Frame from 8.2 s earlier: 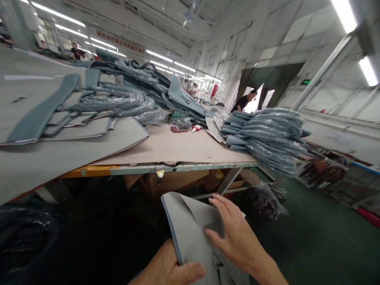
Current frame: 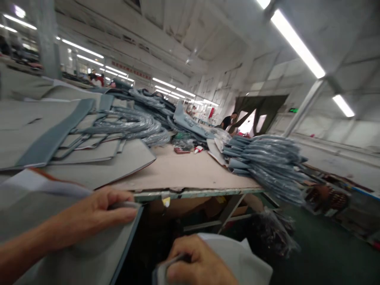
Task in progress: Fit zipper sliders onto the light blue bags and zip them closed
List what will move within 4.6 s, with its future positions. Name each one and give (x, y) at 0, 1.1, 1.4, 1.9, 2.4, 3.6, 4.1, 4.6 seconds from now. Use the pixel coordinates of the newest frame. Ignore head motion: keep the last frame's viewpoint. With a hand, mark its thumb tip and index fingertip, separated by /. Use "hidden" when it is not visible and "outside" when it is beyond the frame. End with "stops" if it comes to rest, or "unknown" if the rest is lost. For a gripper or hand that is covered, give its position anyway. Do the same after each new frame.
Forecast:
grey bag panel with blue zipper edge: (229, 261) (191, 226) (189, 219) stops
grey bag panel with blue zipper edge: (77, 245) (139, 232) (142, 229) (146, 228) stops
left hand: (138, 209)/(121, 220) (165, 208)/(154, 216) (164, 211)/(155, 215) (169, 206)/(157, 215) (169, 205)/(158, 215) (169, 205)/(161, 213) stops
right hand: (164, 272)/(173, 270) (174, 207)/(185, 212) (172, 206)/(186, 211) (172, 208)/(185, 210) (173, 208)/(185, 210) (172, 208)/(180, 210) stops

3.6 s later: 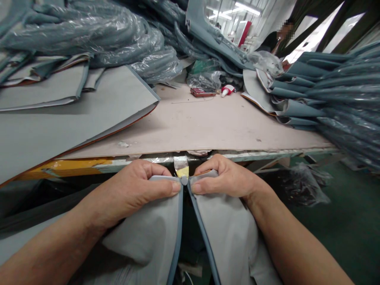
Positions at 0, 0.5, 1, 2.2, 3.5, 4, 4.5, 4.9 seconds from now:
left hand: (184, 188)/(172, 198) (182, 188)/(171, 195) (184, 186)/(171, 194) (184, 185)/(173, 194) (183, 191)/(177, 191) (194, 188)/(178, 192) (189, 190)/(175, 193) (189, 191)/(175, 195)
right hand: (190, 198)/(204, 195) (187, 194)/(203, 193) (188, 196)/(203, 194) (187, 195)/(201, 193) (187, 184)/(198, 189) (186, 186)/(196, 191) (186, 193)/(200, 192) (187, 189)/(197, 192)

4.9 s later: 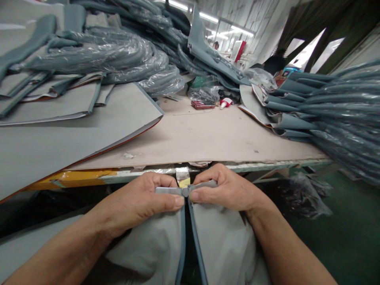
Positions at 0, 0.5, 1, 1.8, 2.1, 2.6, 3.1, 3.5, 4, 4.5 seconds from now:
left hand: (193, 203)/(179, 206) (189, 206)/(180, 202) (190, 206)/(181, 203) (183, 204)/(177, 201) (189, 197)/(172, 201) (186, 198)/(170, 201) (184, 202)/(170, 204) (189, 197)/(170, 202) (190, 192)/(177, 197) (189, 200)/(176, 199)
right hand: (190, 201)/(199, 203) (189, 203)/(199, 202) (188, 201)/(195, 202) (189, 202)/(203, 201) (187, 205)/(197, 203) (190, 212)/(200, 206) (192, 214)/(203, 206) (190, 213)/(199, 205) (188, 203)/(194, 199) (188, 204)/(195, 201)

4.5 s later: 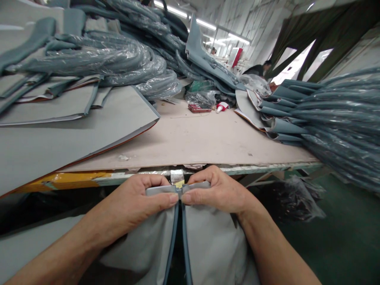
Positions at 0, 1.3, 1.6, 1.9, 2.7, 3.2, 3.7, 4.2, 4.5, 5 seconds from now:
grey bag panel with blue zipper edge: (215, 244) (218, 251) (218, 248) (218, 247) (217, 246) (217, 245) (214, 251) (219, 259) stops
grey bag panel with blue zipper edge: (135, 249) (134, 257) (137, 253) (137, 251) (138, 249) (137, 248) (134, 257) (125, 270) (125, 272) (128, 268)
right hand: (181, 206)/(189, 204) (182, 211)/(192, 208) (183, 210)/(192, 207) (183, 207)/(191, 205) (180, 202)/(188, 201) (180, 201)/(187, 200) (180, 213)/(192, 206) (182, 216)/(192, 210) stops

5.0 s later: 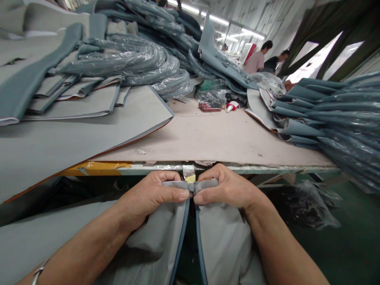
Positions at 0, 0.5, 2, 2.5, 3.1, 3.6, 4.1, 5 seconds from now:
grey bag panel with blue zipper edge: (227, 244) (225, 240) hidden (233, 232) (233, 226) (235, 230) (234, 233) (228, 228)
grey bag panel with blue zipper edge: (150, 243) (154, 236) hidden (157, 237) (161, 230) (160, 234) (158, 236) (157, 236)
left hand: (192, 195)/(179, 193) (199, 191)/(186, 190) unknown

